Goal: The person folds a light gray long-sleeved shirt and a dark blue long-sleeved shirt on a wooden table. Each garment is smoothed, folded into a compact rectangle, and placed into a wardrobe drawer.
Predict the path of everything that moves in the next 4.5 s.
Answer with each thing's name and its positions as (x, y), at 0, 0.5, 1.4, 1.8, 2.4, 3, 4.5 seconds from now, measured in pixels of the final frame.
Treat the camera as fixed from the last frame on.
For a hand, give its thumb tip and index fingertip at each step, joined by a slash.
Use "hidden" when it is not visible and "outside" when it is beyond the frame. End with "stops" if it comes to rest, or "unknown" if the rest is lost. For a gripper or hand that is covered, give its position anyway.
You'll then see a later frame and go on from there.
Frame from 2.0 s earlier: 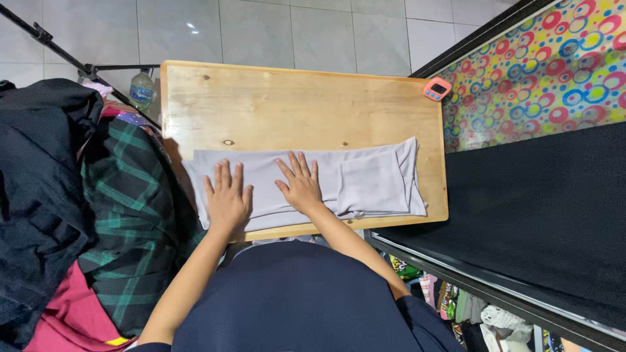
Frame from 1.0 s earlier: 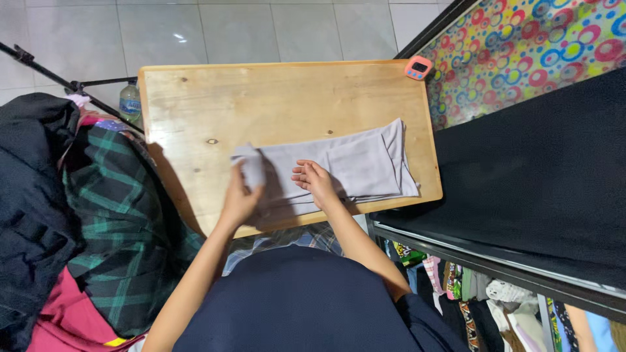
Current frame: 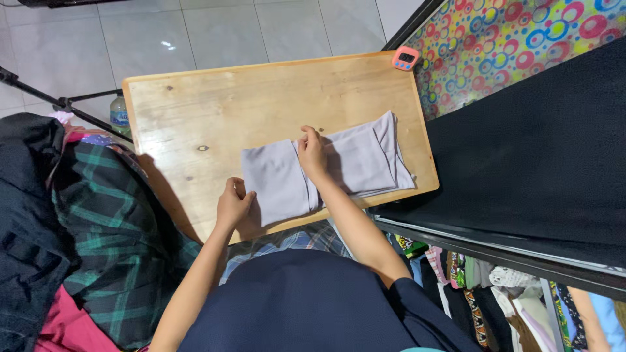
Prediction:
light gray long-sleeved shirt: (326, 169) (323, 171) (279, 171) (288, 163) (303, 169) (302, 168) (277, 164)
left hand: (254, 192)/(239, 181) (244, 157)/(241, 166) (202, 175)/(201, 166) (273, 182)/(272, 158) (269, 192)/(263, 187) (272, 191)/(263, 187) (246, 207)/(240, 188)
right hand: (299, 140)/(303, 128) (293, 174)/(300, 154) (248, 172)/(242, 160) (270, 160)/(264, 143) (348, 156)/(354, 146) (277, 181)/(280, 158) (325, 190)/(321, 187)

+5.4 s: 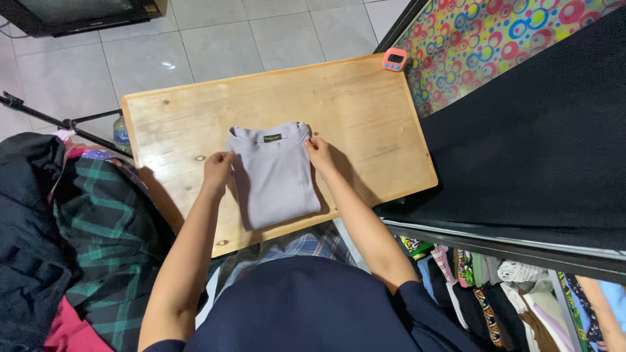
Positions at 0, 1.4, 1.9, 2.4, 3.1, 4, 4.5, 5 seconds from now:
light gray long-sleeved shirt: (274, 176) (269, 183) (268, 178) (264, 179) (287, 189) outside outside outside
left hand: (234, 152)/(234, 156) (250, 227)/(249, 234) (242, 193)/(233, 195) (245, 188)/(238, 192) (273, 190)/(271, 181) outside outside outside
right hand: (305, 141)/(306, 142) (312, 197)/(316, 202) (299, 165)/(310, 146) (292, 172)/(305, 160) (316, 202)/(328, 180) outside outside outside

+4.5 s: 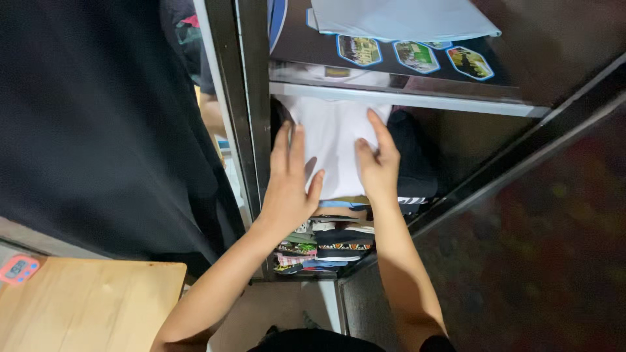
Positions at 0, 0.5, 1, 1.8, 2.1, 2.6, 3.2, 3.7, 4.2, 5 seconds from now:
light gray long-sleeved shirt: (333, 147) (330, 154) (329, 162) (311, 156) (310, 179) (310, 179) hidden hidden hidden hidden
left hand: (317, 174)/(296, 131) (344, 199)/(338, 165) (343, 203)/(337, 171) (326, 196)/(318, 170) (264, 255)/(260, 227) outside outside unknown
right hand: (360, 145)/(369, 118) (370, 156)/(370, 134) (299, 131)/(306, 108) (333, 184)/(337, 165) (322, 219)/(320, 211) outside outside outside outside outside

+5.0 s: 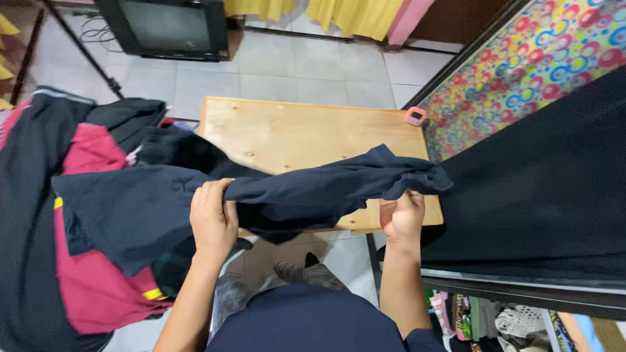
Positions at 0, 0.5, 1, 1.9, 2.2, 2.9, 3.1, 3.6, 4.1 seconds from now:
dark blue long-sleeved shirt: (259, 194) (306, 175) (307, 178) (338, 174) (344, 167) (326, 187) (329, 194) (317, 189) (313, 189)
left hand: (230, 198)/(230, 180) (312, 173)/(305, 152) (302, 220)/(299, 202) (287, 149)/(287, 143) (315, 127)/(323, 109) (285, 187)/(284, 183) (281, 191)/(280, 189) (285, 176)/(277, 166) (281, 175)/(280, 173)
right hand: (395, 182)/(398, 175) (389, 173)/(391, 163) (347, 193)/(345, 185) (407, 138)/(403, 141) (374, 135)/(377, 127) (344, 179)/(350, 155) (350, 174)/(350, 166) (362, 156)/(365, 151) (360, 157)/(362, 151)

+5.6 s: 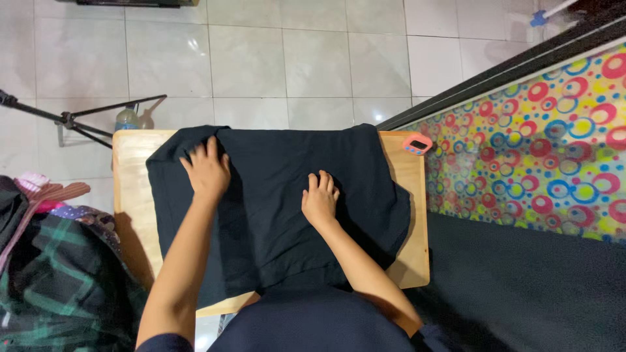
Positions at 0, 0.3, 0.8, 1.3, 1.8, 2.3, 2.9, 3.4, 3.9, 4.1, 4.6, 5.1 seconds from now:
dark blue long-sleeved shirt: (277, 205) (275, 204) (272, 205) (254, 218) (249, 208) (254, 214) (254, 204) (257, 196) (264, 198) (266, 210) (279, 212) (267, 217)
left hand: (227, 156)/(211, 136) (213, 144)/(191, 122) (245, 184)/(231, 164) (272, 227)/(264, 204) (271, 241)/(263, 217) (288, 224)/(281, 200) (282, 215)/(274, 192) (299, 169)/(293, 147) (305, 204)/(300, 181) (305, 206)/(300, 183) (284, 278)/(282, 264) (313, 327)/(309, 308)
right hand: (304, 191)/(311, 174) (303, 191)/(310, 173) (347, 178)/(359, 161) (373, 189)/(382, 178) (359, 233)/(364, 226) (359, 181)/(360, 165) (375, 180)/(380, 169) (377, 137)/(384, 133) (349, 205)/(362, 189) (369, 219)/(387, 205) (383, 263)/(397, 251) (362, 269)/(361, 260)

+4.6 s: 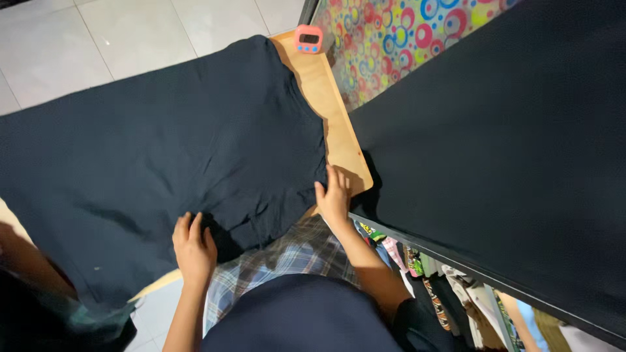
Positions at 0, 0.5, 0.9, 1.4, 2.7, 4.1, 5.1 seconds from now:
dark blue long-sleeved shirt: (171, 161) (165, 172) (163, 176) (171, 176) (158, 180) (170, 178) (176, 180)
left hand: (206, 229)/(197, 214) (256, 267)/(242, 250) (232, 260)/(229, 248) (212, 258)/(207, 249) (198, 272)/(178, 255) (274, 244)/(275, 242) (207, 243)/(224, 247)
right hand: (318, 182)/(328, 165) (304, 198)/(303, 191) (308, 193)/(304, 191) (296, 217)/(291, 213) (278, 233)/(273, 218) (331, 207)/(328, 203) (327, 224)/(324, 216)

